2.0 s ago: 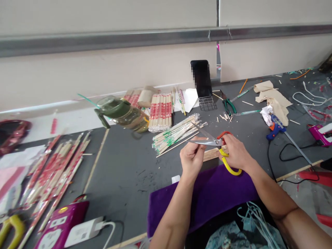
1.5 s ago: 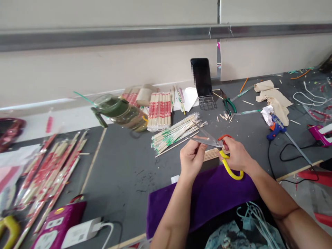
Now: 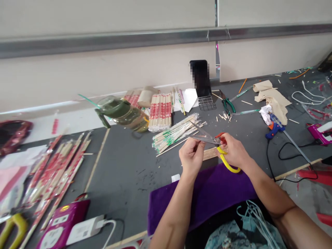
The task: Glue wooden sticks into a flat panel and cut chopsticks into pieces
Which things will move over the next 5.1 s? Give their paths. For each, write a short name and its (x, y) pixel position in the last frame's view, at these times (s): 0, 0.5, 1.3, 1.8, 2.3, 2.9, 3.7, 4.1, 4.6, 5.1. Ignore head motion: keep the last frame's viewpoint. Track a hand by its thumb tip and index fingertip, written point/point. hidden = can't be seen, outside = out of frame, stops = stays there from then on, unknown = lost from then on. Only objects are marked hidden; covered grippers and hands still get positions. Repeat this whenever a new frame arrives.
scissors with red and yellow handles: (217, 142) (224, 140) (228, 124) (222, 128) (224, 131) stops
single wooden chopstick: hidden (197, 153) (204, 137) (196, 137) (195, 137) (196, 138) (197, 137) (199, 137) stops
left hand: (204, 140)/(205, 141) (208, 137)/(211, 138) (217, 120)/(221, 122) (212, 124)/(216, 129) (211, 126)/(214, 133) (213, 128)/(217, 134) (213, 128)/(218, 131) stops
right hand: (217, 150)/(219, 143) (226, 146)/(221, 138) (228, 133)/(226, 132) (224, 138)/(220, 124) (218, 142)/(220, 126) (220, 141)/(219, 129) (219, 143)/(218, 128) (219, 140)/(219, 130) (217, 144)/(219, 128) (219, 140)/(219, 131)

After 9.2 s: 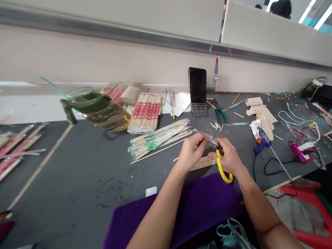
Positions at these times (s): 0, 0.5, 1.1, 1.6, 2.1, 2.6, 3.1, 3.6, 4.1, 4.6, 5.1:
scissors with red and yellow handles: (217, 145) (216, 143) (216, 145) (216, 144) (217, 145) (216, 144) (216, 145) (231, 134) (226, 141) (228, 139) (225, 139)
single wooden chopstick: (190, 150) (190, 149) (190, 150) (191, 149) (193, 150) (191, 150) (192, 150) (197, 146) (191, 151) (186, 147) (181, 144)
left hand: (208, 140)/(212, 142) (207, 140)/(212, 140) (208, 139)/(210, 143) (207, 139)/(211, 141) (209, 140)/(211, 142) (208, 140)/(211, 141) (208, 142)/(211, 143) (212, 139)/(213, 141) (205, 139)/(207, 141) (196, 136)/(199, 141) (185, 138)/(193, 144)
right hand: (210, 152)/(212, 143) (209, 154)/(212, 139) (209, 153)/(211, 144) (209, 153)/(211, 134) (208, 153)/(211, 140) (208, 153)/(212, 140) (207, 155)/(211, 141) (223, 139)/(225, 135) (229, 149)/(228, 138) (230, 143)/(229, 136) (225, 140)/(221, 138)

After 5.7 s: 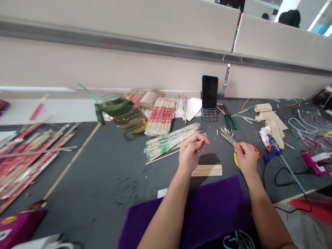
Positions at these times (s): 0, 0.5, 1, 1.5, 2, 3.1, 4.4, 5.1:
single wooden chopstick: (200, 143) (203, 146) (203, 150) (208, 157) (204, 161) (203, 164) hidden hidden
flat row of wooden sticks: (202, 170) (202, 170) (202, 170) (202, 170) (202, 170) (202, 170) (201, 170) (208, 161)
left hand: (201, 144)/(207, 146) (211, 145)/(212, 152) (216, 145)/(220, 149) (195, 159)/(195, 161) (180, 164)/(184, 162) (177, 167)/(187, 166) (187, 174)/(187, 170) (198, 166)/(197, 161)
right hand: (235, 145)/(234, 149) (212, 147)/(212, 143) (226, 139)/(226, 141) (223, 155)/(223, 159) (226, 156)/(223, 160) (226, 158)/(221, 163) (215, 171)/(213, 166) (222, 162)/(218, 157)

